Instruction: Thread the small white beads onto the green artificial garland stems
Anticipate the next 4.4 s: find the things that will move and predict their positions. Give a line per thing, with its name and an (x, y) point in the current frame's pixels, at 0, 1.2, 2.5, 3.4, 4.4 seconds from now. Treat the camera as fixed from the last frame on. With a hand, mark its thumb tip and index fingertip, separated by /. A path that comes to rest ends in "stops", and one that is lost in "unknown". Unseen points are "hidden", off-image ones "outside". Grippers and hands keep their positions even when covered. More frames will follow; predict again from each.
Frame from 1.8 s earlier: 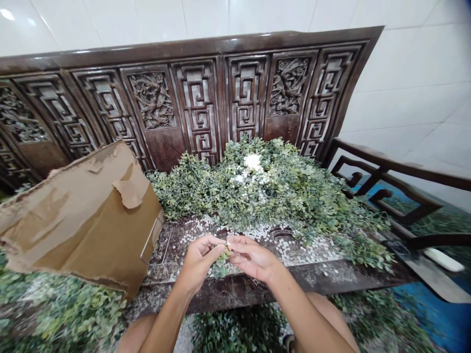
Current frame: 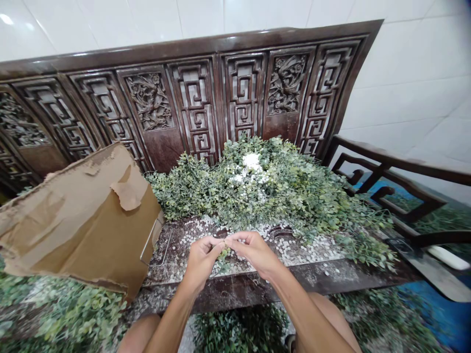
left hand: (226, 243)/(225, 246) (224, 240)/(222, 240) (221, 242)/(219, 243) (221, 241)/(221, 235) (219, 241)/(218, 244)

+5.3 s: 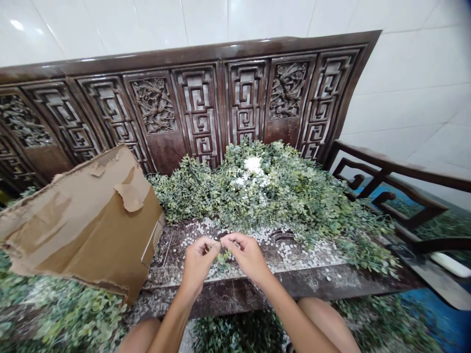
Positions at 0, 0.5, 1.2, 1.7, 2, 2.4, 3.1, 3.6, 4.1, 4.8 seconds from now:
small green artificial leaf sprig: (223, 255) (223, 256) (222, 256) (219, 249) (219, 246) (218, 243) (222, 246) (223, 249) (224, 255) (227, 257)
left hand: (219, 244)/(219, 247) (221, 242)/(222, 246) (220, 243)/(221, 248) (213, 236)/(213, 242) unknown
right hand: (224, 240)/(219, 242) (224, 239)/(219, 242) (223, 241)/(219, 243) (231, 240)/(230, 236) (232, 231)/(233, 238) (232, 237)/(231, 236) (234, 233)/(230, 232) (228, 237)/(225, 239) (226, 240)/(222, 242) (226, 241)/(223, 245)

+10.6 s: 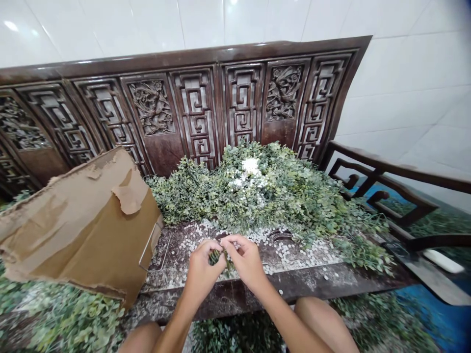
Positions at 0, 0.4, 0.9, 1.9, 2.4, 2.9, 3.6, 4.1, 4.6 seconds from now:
small green artificial leaf sprig: (222, 259) (227, 254) (206, 236) (209, 243) (217, 241) (221, 249) (227, 261) (226, 265) (225, 267)
left hand: (221, 254)/(224, 252) (213, 238)/(213, 239) (205, 234)/(202, 239) (221, 242)/(216, 234) (203, 231)/(206, 234) unknown
right hand: (224, 241)/(221, 242) (237, 231)/(235, 234) unknown

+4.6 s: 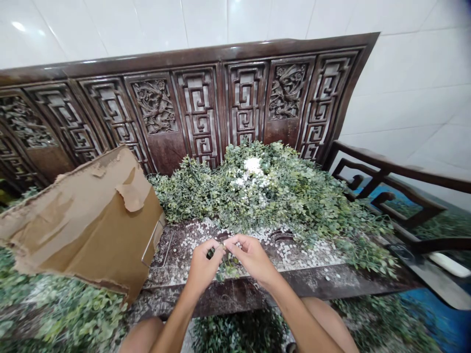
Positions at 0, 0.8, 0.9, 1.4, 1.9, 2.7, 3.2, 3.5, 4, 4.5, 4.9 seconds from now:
small green artificial leaf sprig: (226, 265) (224, 265) (225, 265) (225, 266) (223, 269) (222, 272) (221, 274) (223, 278) (225, 272) (225, 250) (219, 243)
left hand: (221, 247)/(222, 259) (220, 248)/(221, 259) (220, 248)/(221, 259) (220, 248)/(219, 259) (218, 248)/(219, 259) (219, 249)/(218, 258) (221, 249)/(224, 260) (223, 247)/(226, 256) (223, 247)/(222, 260) (216, 240)/(216, 238) (224, 245)/(212, 236)
right hand: (226, 243)/(223, 247) (224, 244)/(223, 248) (224, 244)/(223, 248) (224, 245)/(221, 248) (224, 244)/(222, 248) (223, 248)/(220, 250) (223, 247)/(220, 248) (225, 244)/(222, 247) (226, 244)/(222, 248) (240, 236)/(239, 231) (237, 230)/(234, 241)

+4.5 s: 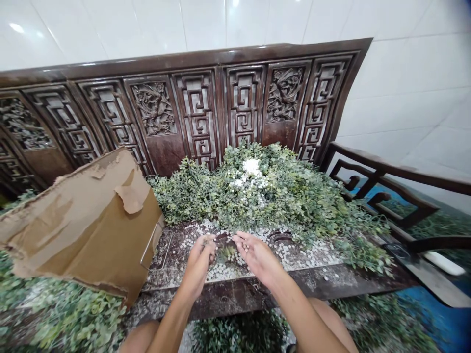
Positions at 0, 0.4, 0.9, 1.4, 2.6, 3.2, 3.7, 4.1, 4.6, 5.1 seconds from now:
small green artificial leaf sprig: (224, 252) (218, 245) (220, 250) (221, 253) (218, 262) stops
left hand: (215, 241)/(215, 239) (223, 247)/(211, 238) (222, 246)/(220, 244) (220, 246)/(224, 245) (220, 254)/(217, 268) (221, 256)/(217, 271) (221, 255)/(217, 268) stops
right hand: (239, 237)/(238, 233) (236, 231)/(233, 242) (230, 239)/(225, 240) (226, 240)/(225, 244) (225, 255)/(225, 255) (227, 257)/(228, 260) (227, 256)/(227, 259) (225, 256)/(228, 261) (225, 257)/(226, 261) (222, 255)/(223, 259)

